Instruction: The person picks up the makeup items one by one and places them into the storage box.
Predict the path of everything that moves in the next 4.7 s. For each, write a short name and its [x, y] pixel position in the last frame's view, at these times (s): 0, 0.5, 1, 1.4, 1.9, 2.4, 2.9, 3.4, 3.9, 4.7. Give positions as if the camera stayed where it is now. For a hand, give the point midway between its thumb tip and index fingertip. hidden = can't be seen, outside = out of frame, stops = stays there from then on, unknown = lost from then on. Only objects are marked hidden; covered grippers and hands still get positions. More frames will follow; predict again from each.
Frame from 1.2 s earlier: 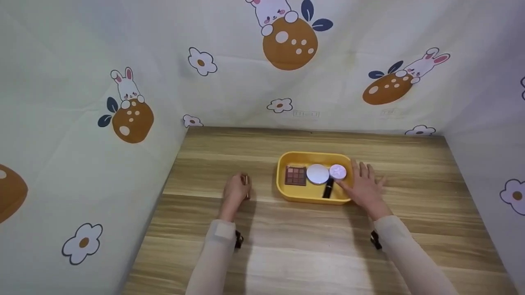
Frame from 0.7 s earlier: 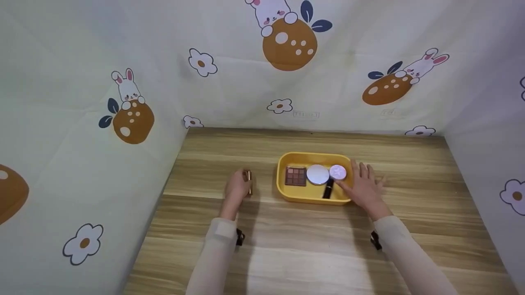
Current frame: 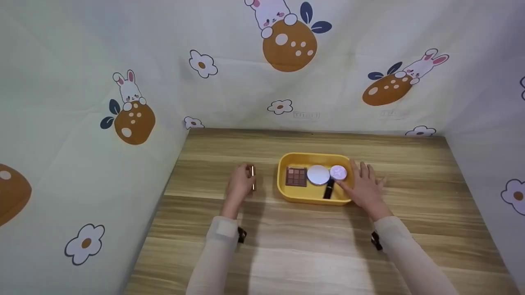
rose gold lipstick tube: [253, 178] [260, 171] [271, 166] [279, 166] [289, 171] [297, 176] [299, 180] [299, 182] [301, 189] [299, 190]
left hand: [251, 173] [258, 166] [270, 161] [278, 162] [288, 167] [296, 171] [297, 176] [300, 179] [305, 187] [302, 191]

